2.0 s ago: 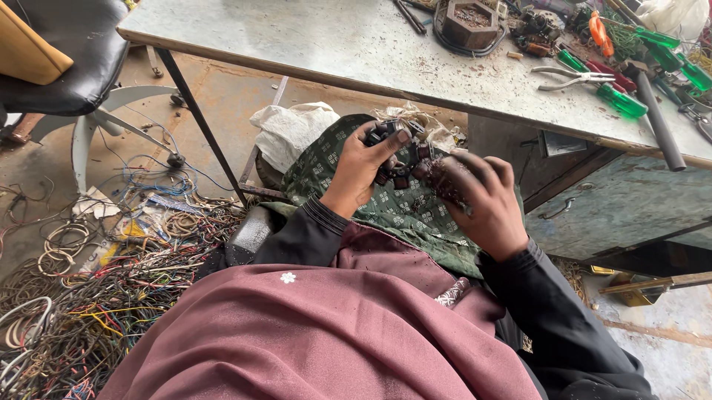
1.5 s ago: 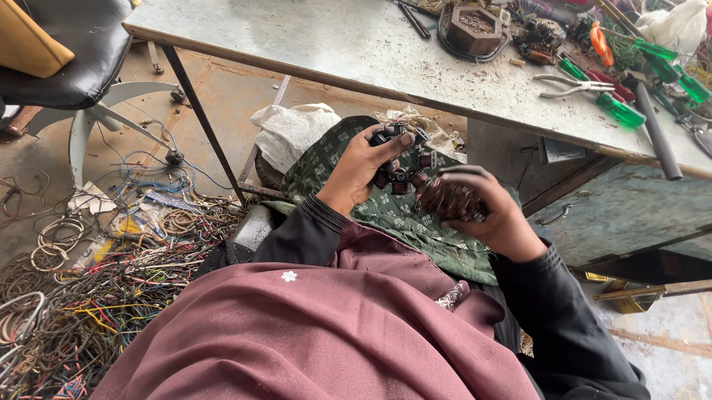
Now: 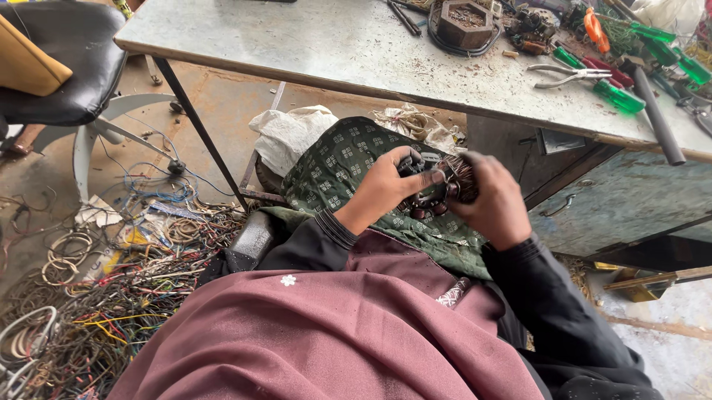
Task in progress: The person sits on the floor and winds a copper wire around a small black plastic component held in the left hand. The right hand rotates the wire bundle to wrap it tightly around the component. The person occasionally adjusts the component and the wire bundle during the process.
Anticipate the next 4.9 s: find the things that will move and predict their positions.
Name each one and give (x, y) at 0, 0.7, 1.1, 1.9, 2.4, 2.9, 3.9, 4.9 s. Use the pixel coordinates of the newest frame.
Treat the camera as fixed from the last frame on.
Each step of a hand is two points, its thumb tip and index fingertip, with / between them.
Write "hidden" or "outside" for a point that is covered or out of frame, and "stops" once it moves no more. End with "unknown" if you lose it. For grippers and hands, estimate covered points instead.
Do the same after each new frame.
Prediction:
black ring-shaped stator: (426, 187) (433, 192) (433, 195) (422, 189) (423, 190) (425, 195) (428, 203) (416, 179)
copper wire bundle: (459, 178) (480, 163) (484, 170) (460, 207) (448, 206) (453, 201) (462, 206) (459, 170)
left hand: (441, 174)/(427, 170) (431, 170)/(432, 174) (437, 177)/(436, 176) (430, 174)/(427, 175) (435, 180)/(426, 181) (435, 181)/(428, 186) (428, 179)/(431, 191) (403, 156)/(408, 164)
right hand: (449, 197)/(465, 153) (473, 190)/(482, 146) (459, 185)/(485, 146) (447, 233)/(446, 185) (433, 225)/(442, 184) (438, 205)/(458, 184) (455, 191)/(464, 181) (470, 178)/(494, 135)

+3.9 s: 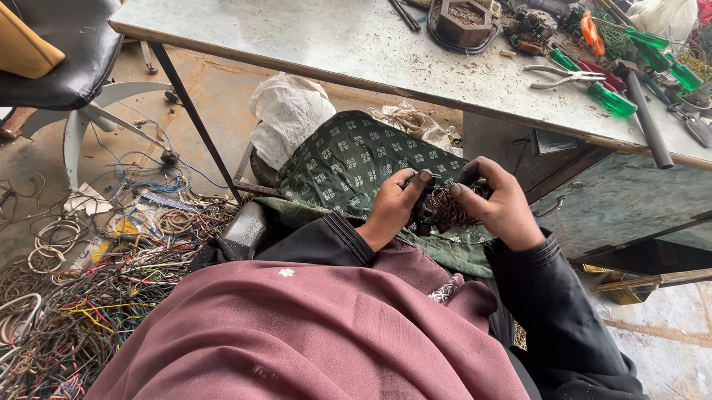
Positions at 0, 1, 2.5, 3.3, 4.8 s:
black ring-shaped stator: (424, 200) (413, 175) (414, 182) (421, 189) (419, 192)
copper wire bundle: (458, 203) (457, 167) (478, 178) (485, 174) (471, 167)
left hand: (425, 175)/(427, 188) (401, 151)/(406, 159) (408, 146)/(409, 162) (421, 163)/(430, 169) (422, 159)/(429, 177)
right hand: (452, 188)/(461, 179) (467, 176)/(493, 134) (488, 193)/(459, 156) (500, 186)/(477, 150) (452, 185)/(464, 145)

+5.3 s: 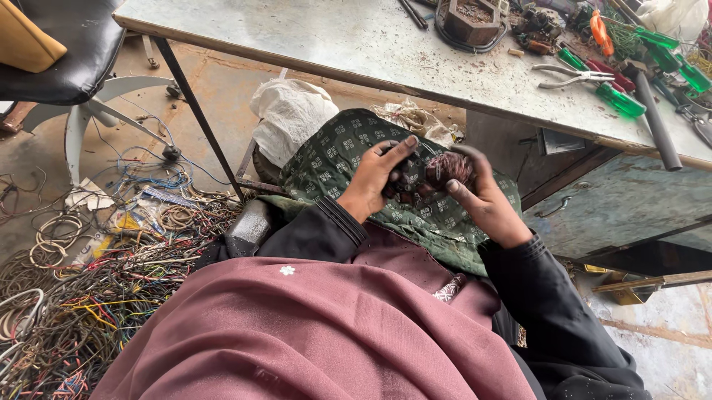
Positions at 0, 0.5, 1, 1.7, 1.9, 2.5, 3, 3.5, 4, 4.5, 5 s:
black ring-shaped stator: (409, 174) (421, 187) (424, 180) (420, 180) (423, 183) (401, 169) (403, 171) (397, 162) (408, 172) (414, 176) (430, 197)
copper wire bundle: (451, 172) (446, 209) (466, 179) (467, 174) (470, 175) (447, 192) (473, 182) (460, 207) (444, 192) (449, 191) (456, 193)
left hand: (414, 138)/(410, 152) (436, 178)/(430, 173) (438, 169)/(424, 163) (438, 171)/(419, 165) (442, 171)/(422, 165) (403, 140)/(401, 146) (394, 127)/(401, 140) (403, 134)/(396, 145) (416, 149)/(407, 154) (417, 145)/(411, 152) (438, 169)/(431, 174)
right hand: (449, 184)/(453, 147) (453, 176)/(427, 181) (481, 160)/(471, 150) (465, 171)/(469, 149) (467, 166)/(469, 151) (427, 205)/(445, 165) (476, 166)/(473, 150) (451, 218)/(447, 187) (434, 211)/(451, 177) (431, 210)/(459, 150) (446, 212)/(451, 146)

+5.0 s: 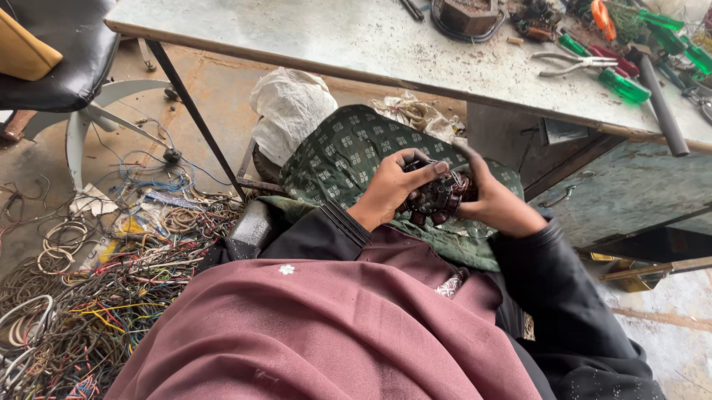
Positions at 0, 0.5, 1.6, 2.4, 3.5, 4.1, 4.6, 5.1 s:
black ring-shaped stator: (433, 193) (427, 186) (416, 188) (413, 183) (425, 205) (413, 174) (404, 161) (403, 176)
copper wire bundle: (458, 189) (448, 205) (444, 186) (457, 195) (512, 153) (519, 160) (512, 153) (488, 187)
left hand: (440, 166)/(433, 171) (432, 158)/(428, 158) (428, 161)/(422, 165) (416, 143)/(413, 158) (448, 176)/(438, 180) (425, 157)/(412, 157) (387, 121)/(403, 134) (416, 148)/(409, 158)
right hand: (449, 208)/(453, 142) (455, 196)/(438, 165) (430, 203)/(441, 157) (445, 218)/(441, 166) (486, 168)/(511, 118) (494, 169)/(522, 126) (487, 162)/(510, 116) (473, 219)/(483, 157)

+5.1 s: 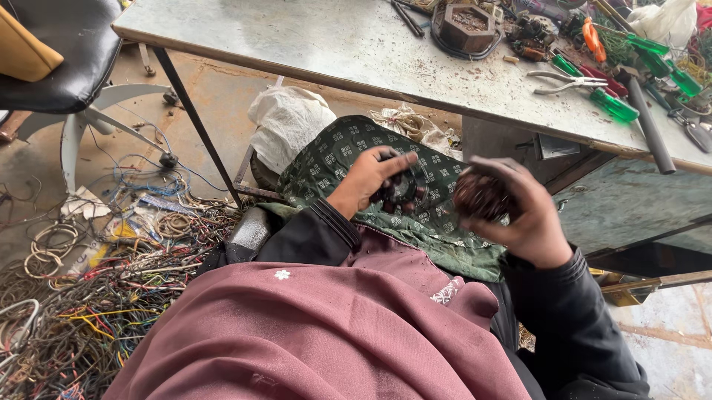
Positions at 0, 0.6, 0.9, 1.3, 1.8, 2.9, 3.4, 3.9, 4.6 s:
black ring-shaped stator: (398, 182) (396, 164) (399, 161) (431, 186) (420, 190) (421, 172) (422, 183) stops
copper wire bundle: (482, 196) (429, 206) (433, 200) (445, 205) (449, 212) (471, 172) (467, 168) (473, 182) (464, 173)
left hand: (413, 156)/(405, 165) (387, 126)/(385, 137) (396, 128)/(400, 139) (448, 187)/(427, 172) (440, 178)/(419, 168) (416, 157)/(411, 146) (405, 139)/(426, 169) (414, 143)/(441, 167) (409, 144)/(422, 169)
right hand: (466, 226)/(477, 166) (417, 232)/(417, 197) (418, 226)/(447, 164) (431, 216)/(449, 172) (435, 239)/(436, 184) (462, 190)/(484, 144) (457, 190)/(474, 141) (459, 198)/(478, 156) (444, 185)/(462, 144)

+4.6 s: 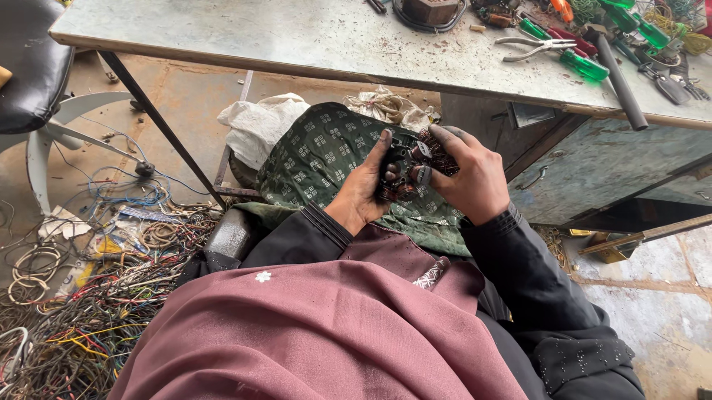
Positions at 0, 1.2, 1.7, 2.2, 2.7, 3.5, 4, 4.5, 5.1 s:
black ring-shaped stator: (405, 167) (372, 167) (371, 200) (378, 211) (427, 229) (440, 192) (435, 200) (426, 189) (426, 187)
copper wire bundle: (441, 156) (436, 197) (406, 203) (425, 218) (489, 223) (539, 244) (495, 233) (496, 195) (447, 230)
left hand: (383, 132)/(400, 155) (337, 119)/(368, 143) (350, 167)/(370, 175) (349, 210)/(379, 187) (421, 244)/(450, 210) (448, 204)/(448, 175) (442, 202)/(434, 189) (437, 188)/(427, 179) (436, 186)/(422, 164)
right hand: (422, 170)/(435, 126) (418, 223)/(418, 165) (391, 246)/(390, 164) (428, 215)/(401, 192) (498, 215)/(477, 189) (521, 254)/(525, 213) (478, 260)/(503, 199) (520, 197)/(501, 172) (451, 252)/(441, 215)

